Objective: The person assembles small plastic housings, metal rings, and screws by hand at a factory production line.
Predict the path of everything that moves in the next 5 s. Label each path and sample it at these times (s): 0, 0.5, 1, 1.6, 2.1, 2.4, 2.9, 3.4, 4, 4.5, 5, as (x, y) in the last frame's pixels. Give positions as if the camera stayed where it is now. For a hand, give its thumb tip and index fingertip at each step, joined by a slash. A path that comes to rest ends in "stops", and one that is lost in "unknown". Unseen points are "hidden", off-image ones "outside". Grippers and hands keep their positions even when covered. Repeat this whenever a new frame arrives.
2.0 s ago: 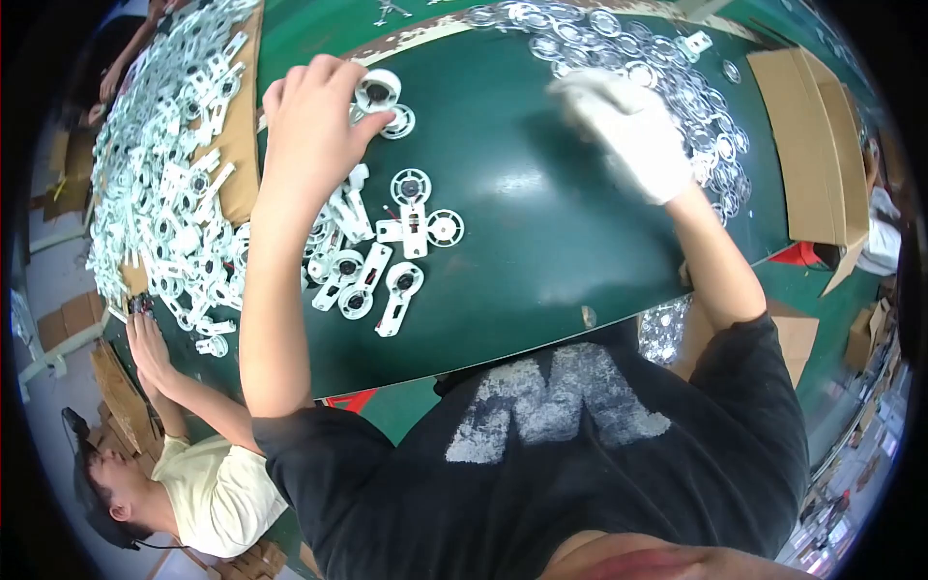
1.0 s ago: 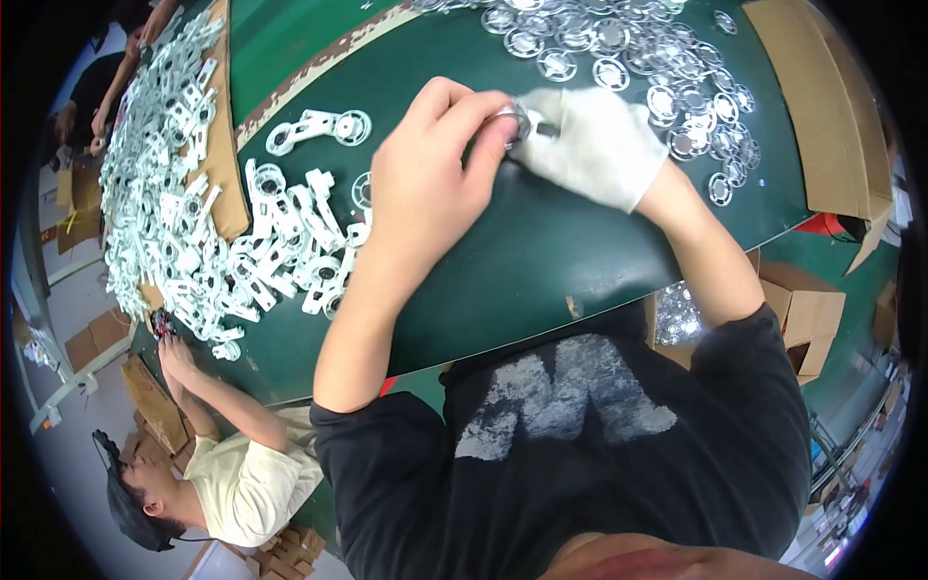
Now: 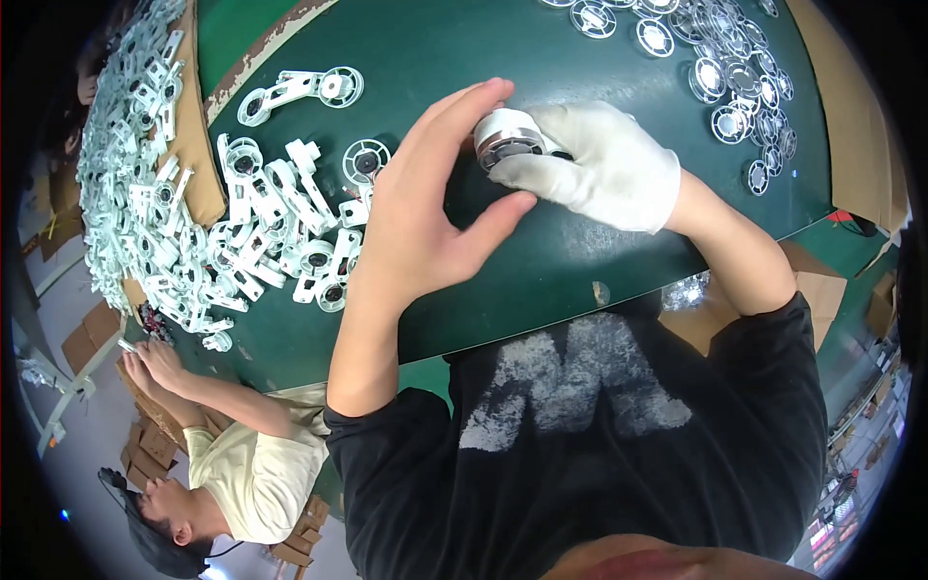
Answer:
white plastic fan housing: (510, 130) (505, 142) (380, 14) outside outside hidden hidden hidden hidden hidden hidden
white plastic fan housing: (270, 99) (270, 99) (270, 99) outside outside (533, 77) (519, 146) (522, 152) (540, 156) (519, 146) (330, 11)
chrome ring grille: hidden hidden hidden hidden (555, 97) (463, 107) (489, 135) (491, 142) (506, 157) (509, 168) (293, 25)
left hand: (520, 183)/(521, 105) (516, 161)/(523, 114) (255, 105)/(244, 67) (569, 26)/outside (551, 110)/(554, 80) (467, 98)/(455, 79) (498, 131)/(475, 83) (495, 173)/(487, 96) (519, 177)/(511, 116) (544, 182)/(539, 106) (285, 1)/(300, 1)
right hand: (498, 172)/(501, 167) (498, 178)/(506, 135) (508, 134)/(500, 111) outside (592, 7)/outside (542, 102)/(544, 74) (513, 153)/(520, 125) (523, 158)/(522, 124) (533, 187)/(512, 143) (508, 178)/(515, 140) (500, 137)/(494, 95)

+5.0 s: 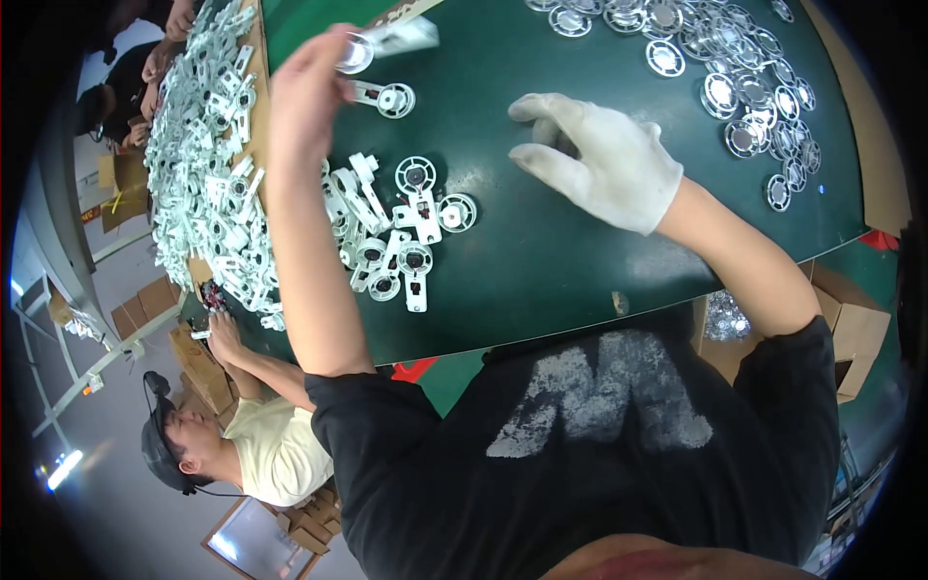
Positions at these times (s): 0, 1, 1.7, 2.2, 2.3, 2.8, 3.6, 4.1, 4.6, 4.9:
white plastic fan housing: (384, 41) outside hidden hidden hidden hidden hidden hidden hidden hidden
white plastic fan housing: (381, 99) outside (565, 97) (540, 134) (539, 136) (558, 148) (327, 49) outside stops
chrome ring grille: hidden (548, 29) (524, 137) (520, 135) (521, 138) (428, 90) (316, 52) hidden hidden hidden
white plastic fan housing: (419, 193) (419, 193) (419, 193) (419, 193) (419, 193) (419, 193) (419, 193) (421, 156) outside (598, 43)
chrome ring grille: hidden hidden hidden (559, 39) (559, 39) (559, 39) (559, 39) (559, 39) (562, 40) (539, 77)
left hand: (343, 34)/(357, 32) (549, 82)/(550, 48) (535, 161)/(526, 113) (540, 162)/(521, 100) (540, 163)/(521, 102) (547, 188)/(553, 135) (294, 43)/(308, 38) (435, 134)/(408, 126) (568, 76)/(565, 40) (532, 85)/(532, 74)
right hand: (524, 156)/(524, 118) (617, 18)/outside (606, 103)/(580, 77) (564, 137)/(551, 107) (565, 141)/(550, 108) (528, 181)/(542, 166) (534, 154)/(536, 120) (523, 166)/(528, 129) (620, 20)/(622, 9) (602, 70)/(599, 51)

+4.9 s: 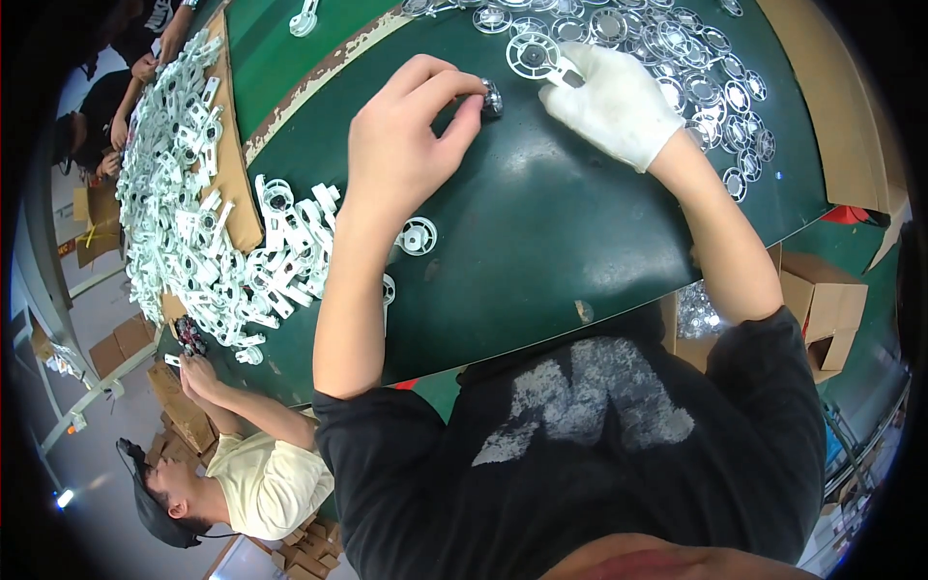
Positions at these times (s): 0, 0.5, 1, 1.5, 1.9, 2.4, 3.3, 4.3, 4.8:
white plastic fan housing: (545, 61) (535, 80) (526, 102) (514, 159) (506, 161) (491, 152) hidden outside hidden
chrome ring grille: (490, 99) (470, 135) (459, 159) (497, 155) (489, 158) (501, 152) hidden hidden hidden
white plastic fan housing: (412, 236) (412, 236) (412, 236) (412, 236) (412, 236) (412, 236) (412, 236) (529, 105) (506, 94)
left hand: (483, 107)/(483, 96) (476, 151)/(476, 104) (475, 185)/(459, 132) (504, 184)/(494, 122) (500, 187)/(489, 127) (490, 182)/(494, 126) (270, 49)/(279, 40) (544, 82)/(579, 51) (500, 141)/(508, 95)
right hand: (552, 86)/(549, 68) (546, 98)/(553, 77) (549, 121)/(541, 94) (533, 178)/(519, 159) (520, 181)/(512, 162) (479, 181)/(498, 190) (485, 158)/(484, 141) (491, 152)/(503, 109) (503, 128)/(502, 107)

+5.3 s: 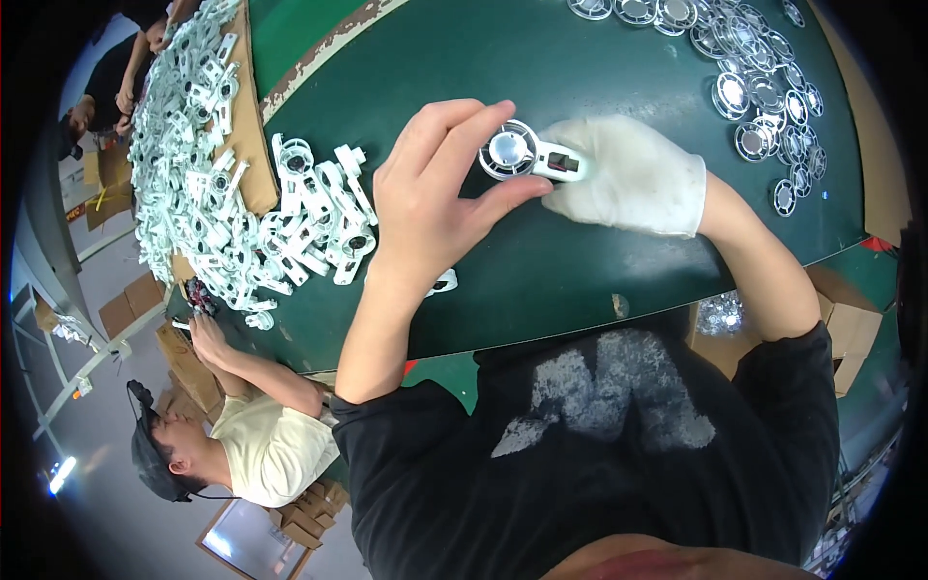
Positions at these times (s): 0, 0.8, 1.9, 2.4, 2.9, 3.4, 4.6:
chrome ring grille: (508, 149) (523, 177) hidden hidden hidden hidden hidden
white plastic fan housing: (442, 281) (442, 281) (451, 275) (553, 53) outside (547, 83) (537, 146)
chrome ring grille: hidden hidden hidden hidden (561, 66) (424, 167) (512, 143)
left hand: (531, 181)/(502, 110) (546, 194)/(532, 129) (446, 292)/(440, 242) (530, 25)/(518, 16) (567, 84)/(554, 56) (415, 117)/(407, 109) (518, 170)/(499, 113)
right hand: (548, 192)/(541, 184) (515, 195)/(538, 177) (535, 150)/(529, 123) (550, 111)/(542, 64) (597, 28)/(594, 6) (546, 114)/(565, 120) (552, 178)/(568, 177)

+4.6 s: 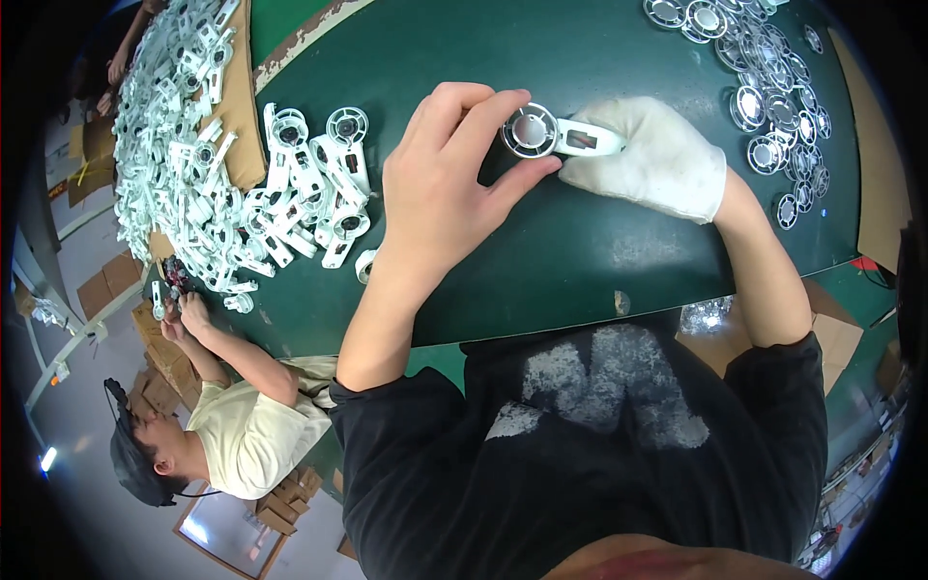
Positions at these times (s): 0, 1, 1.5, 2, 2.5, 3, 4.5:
white plastic fan housing: (563, 136) (558, 143) (537, 144) (533, 141) outside hidden hidden
chrome ring grille: (529, 130) (553, 166) (530, 163) (526, 157) hidden hidden hidden
white plastic fan housing: (367, 265) (367, 265) (367, 265) (367, 265) (367, 265) (408, 230) (736, 35)
left hand: (532, 158)/(521, 98) (578, 215)/(567, 116) (564, 177)/(557, 120) (544, 158)/(544, 117) (318, 92)/(319, 88) (417, 245)/(389, 192) (575, 117)/(613, 69)
right hand: (567, 171)/(582, 170) (533, 182)/(537, 152) (538, 175)/(551, 139) (535, 175)/(546, 139) (545, 131)/(538, 101) (553, 143)/(545, 111) (682, 9)/(684, 42)

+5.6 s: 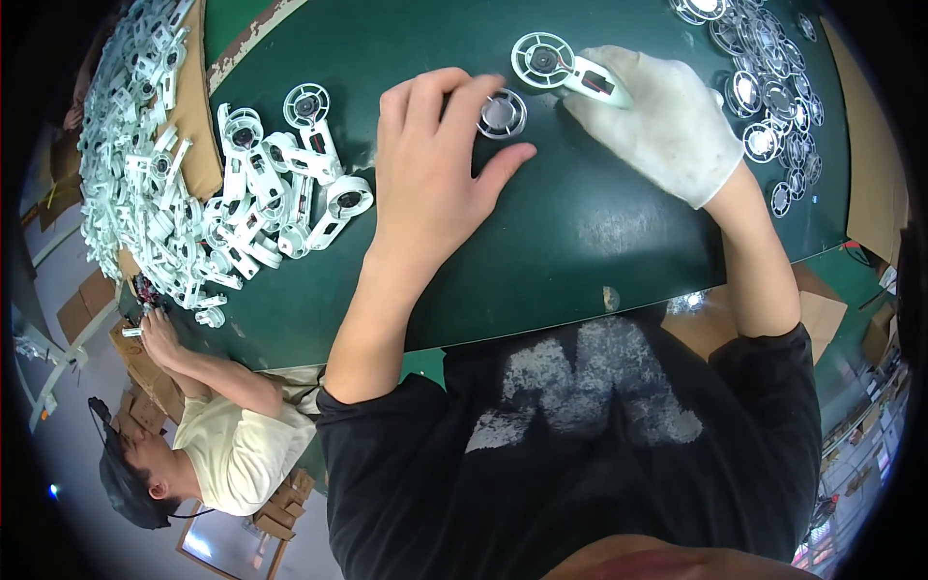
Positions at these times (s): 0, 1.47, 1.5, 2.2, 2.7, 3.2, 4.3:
white plastic fan housing: (566, 68) (537, 163) (539, 161) hidden hidden hidden hidden
chrome ring grille: (500, 113) (512, 171) (515, 166) hidden hidden hidden hidden
white plastic fan housing: (312, 125) (312, 125) (312, 125) (305, 113) (567, 23) (566, 31) (558, 129)
chrome ring grille: hidden hidden hidden hidden hidden (460, 6) (525, 124)
left hand: (515, 150)/(493, 78) (537, 178)/(551, 135) (541, 176)/(555, 132) (322, 108)/(298, 83) outside (473, 20)/outside (542, 155)/(517, 89)
right hand: (586, 93)/(581, 78) (518, 179)/(539, 148) (517, 179)/(538, 145) (524, 126)/(510, 111) (551, 70)/(565, 14) (552, 63)/(558, 40) (576, 146)/(557, 125)

